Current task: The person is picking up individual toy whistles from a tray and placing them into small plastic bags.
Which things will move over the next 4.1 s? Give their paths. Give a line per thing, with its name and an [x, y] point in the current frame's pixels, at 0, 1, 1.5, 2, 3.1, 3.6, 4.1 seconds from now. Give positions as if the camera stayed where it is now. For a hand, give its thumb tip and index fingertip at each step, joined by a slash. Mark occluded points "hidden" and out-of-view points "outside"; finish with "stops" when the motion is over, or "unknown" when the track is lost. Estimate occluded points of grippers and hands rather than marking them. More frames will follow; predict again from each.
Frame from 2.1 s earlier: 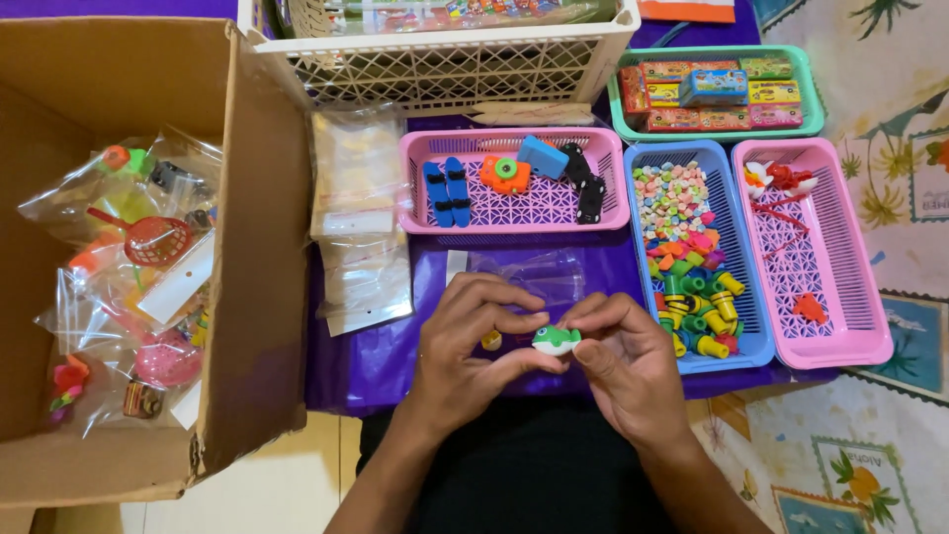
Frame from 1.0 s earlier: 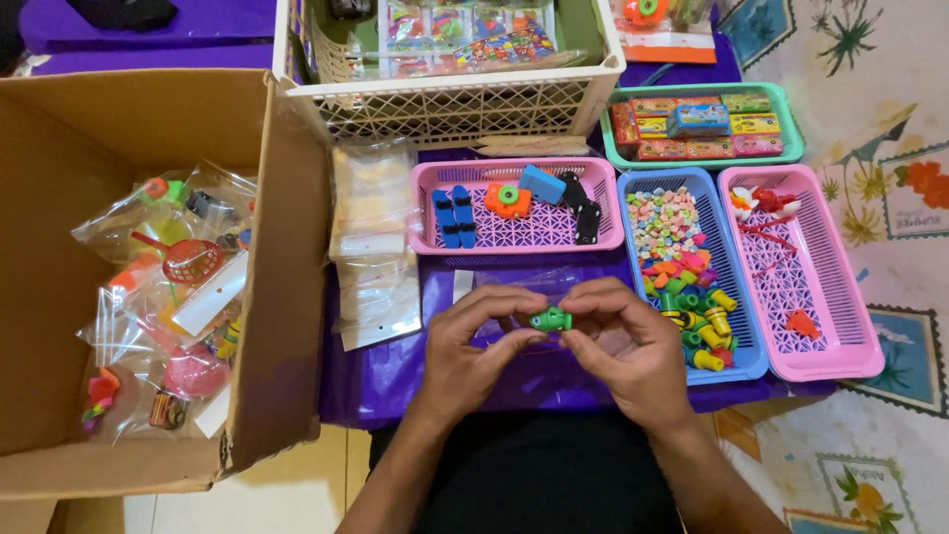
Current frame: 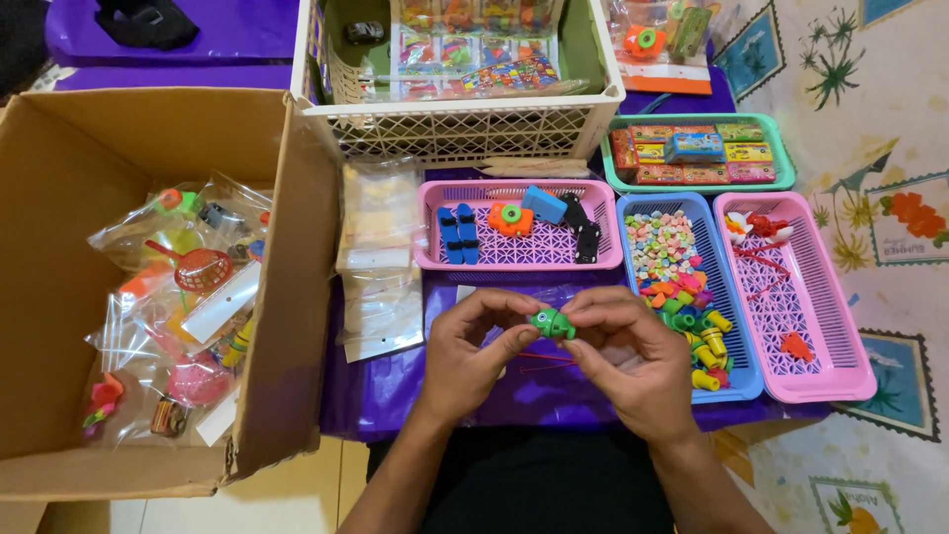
green and white toy fish: [552, 323] [554, 341] [564, 332] [537, 363] hidden hidden hidden
yellow and white toy fish: [498, 361] [498, 361] [498, 361] [498, 361] [544, 369] [555, 381] [578, 391]
left hand: [545, 328]/[537, 306] [561, 355]/[557, 313] [533, 343]/[543, 328] [518, 388]/[497, 346] [543, 377]/[535, 321] [554, 383]/[541, 337] [576, 409]/[564, 376]
right hand: [569, 339]/[573, 314] [569, 330]/[555, 321] [578, 344]/[574, 321] [549, 380]/[541, 363] [540, 385]/[551, 355] [549, 401]/[574, 375] [590, 409]/[596, 381]

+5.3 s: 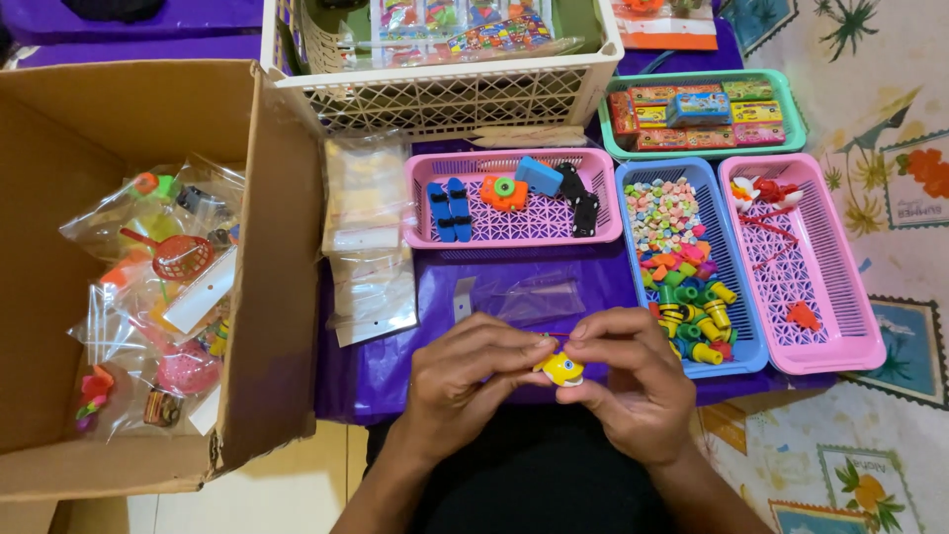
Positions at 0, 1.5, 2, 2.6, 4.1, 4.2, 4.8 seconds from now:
left hand: [550, 376]/[549, 352] [539, 357]/[542, 331] [542, 366]/[546, 350] [538, 370]/[545, 356] [543, 389]/[521, 327] [539, 382]/[522, 350] [533, 375]/[543, 350]

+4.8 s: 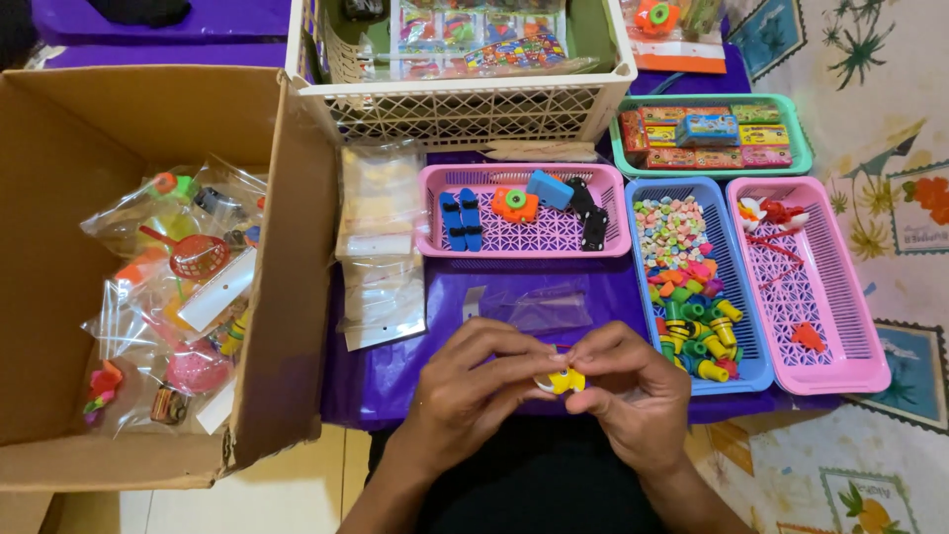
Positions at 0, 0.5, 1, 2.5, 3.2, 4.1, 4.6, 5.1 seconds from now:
left hand: [550, 383]/[561, 359] [549, 384]/[558, 354] [545, 388]/[538, 352] [540, 380]/[542, 351] [545, 390]/[543, 360] [548, 395]/[547, 357] [551, 398]/[533, 365] [548, 395]/[538, 359]
right hand: [571, 405]/[582, 369] [564, 399]/[578, 360] [555, 397]/[571, 368] [554, 390]/[569, 366] [555, 390]/[564, 367] stops

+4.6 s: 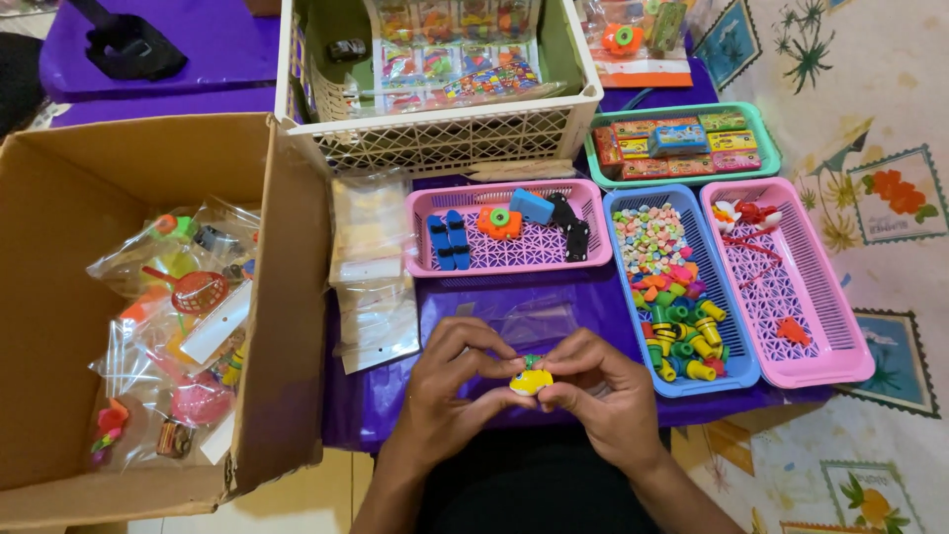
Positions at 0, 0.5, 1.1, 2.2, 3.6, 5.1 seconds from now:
yellow and white toy fish: [531, 383] [526, 380] [523, 383] [530, 366] [527, 371] [491, 390]
left hand: [534, 401]/[515, 371] [531, 398]/[519, 364] [530, 406]/[508, 374] [536, 386]/[540, 339] [532, 386]/[523, 360] [500, 405]/[487, 355]
right hand: [539, 395]/[548, 372] [540, 391]/[543, 370] [535, 394]/[539, 370] [545, 382]/[552, 361] [544, 384]/[548, 363] [491, 401]/[489, 381]

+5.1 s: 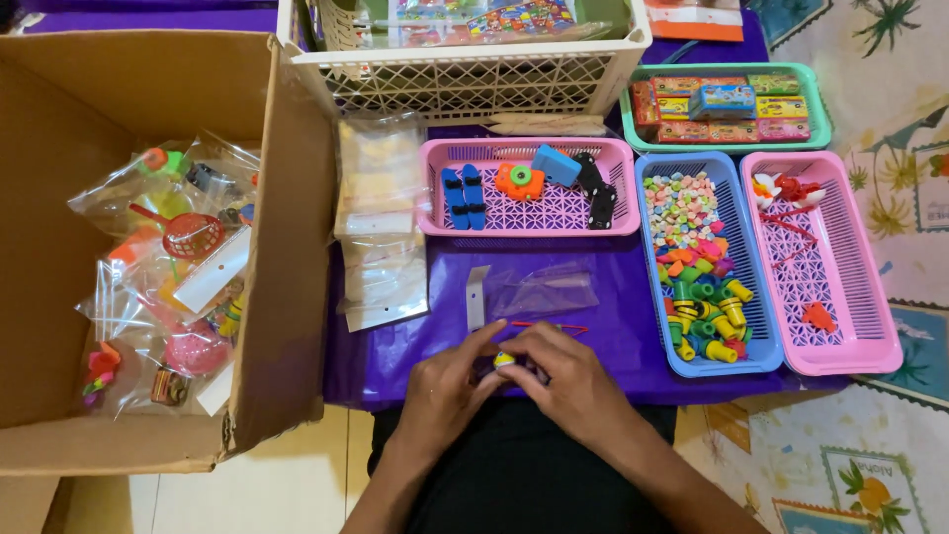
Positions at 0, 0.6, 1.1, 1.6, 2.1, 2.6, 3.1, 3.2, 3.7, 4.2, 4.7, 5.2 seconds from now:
green and white toy fish: hidden [540, 332] [543, 334] [529, 363] stops
thin red toy fishing rod: [547, 325] [547, 325] [547, 325] [547, 325] [547, 325] [538, 328] [552, 317] [558, 321] [587, 314] [587, 313] [568, 318] [570, 310]
left hand: [509, 375]/[501, 323] [513, 385]/[499, 331] [514, 362]/[508, 326] [500, 350]/[497, 324] [487, 332]/[485, 309] [493, 306]/[492, 283] [494, 292]/[481, 251] [495, 293]/[482, 251] [590, 344]/[588, 306] [562, 327]/[573, 315] [555, 331]/[563, 311] [558, 329]/[558, 303]
right hand: [502, 370]/[501, 350] [531, 352]/[532, 317] [537, 348]/[536, 319] [527, 375]/[515, 351] [557, 341]/[549, 323] [568, 339]/[566, 336] [583, 341]/[580, 334] [591, 335]/[584, 330] [591, 331]/[595, 321] [592, 322]/[596, 313] [585, 329]/[585, 324] [597, 315]/[598, 313]

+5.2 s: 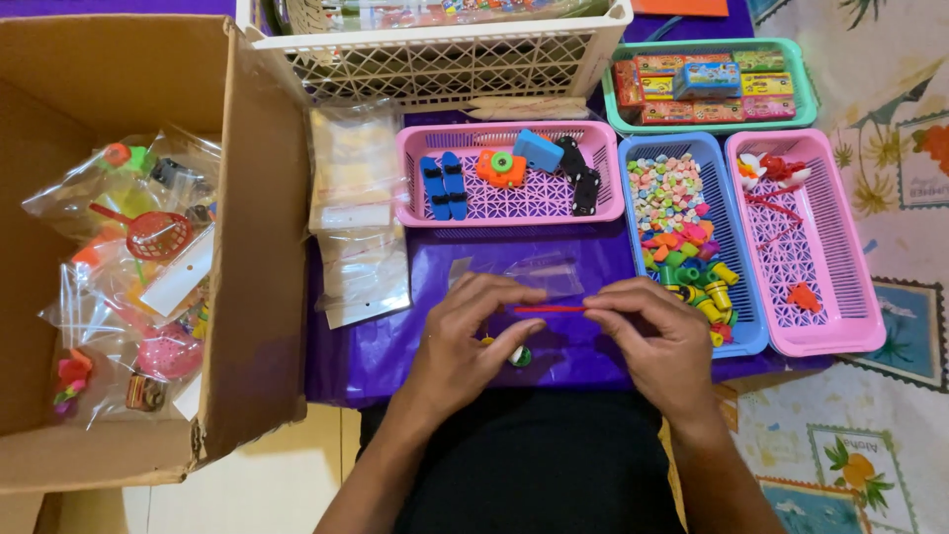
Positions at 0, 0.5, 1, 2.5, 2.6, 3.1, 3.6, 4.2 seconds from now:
green and white toy fish: [519, 356] [519, 356] [519, 356] [519, 356] [519, 356] [519, 356] [519, 356] [561, 331]
thin red toy fishing rod: [550, 309] [580, 279] [533, 298] [514, 325] [511, 320] [510, 307] [505, 297] [522, 288]
small clear plastic bag with white header: [516, 276] [516, 276] [518, 294] [523, 307] [521, 304] [517, 295] [507, 284] [531, 273]
left hand: [545, 321]/[544, 295] [495, 303]/[453, 241] [505, 292]/[504, 261] [462, 278]/[502, 264] [460, 277]/[495, 264] [467, 295]/[457, 251] [467, 283]/[458, 243] [464, 280]/[460, 245]
right hand: [584, 306]/[585, 303] [609, 277]/[605, 281] [572, 294]/[568, 292] [589, 294]/[590, 274] [589, 294]/[588, 280] [575, 291]/[577, 268] [524, 390]/[507, 347] [560, 355]/[554, 325]

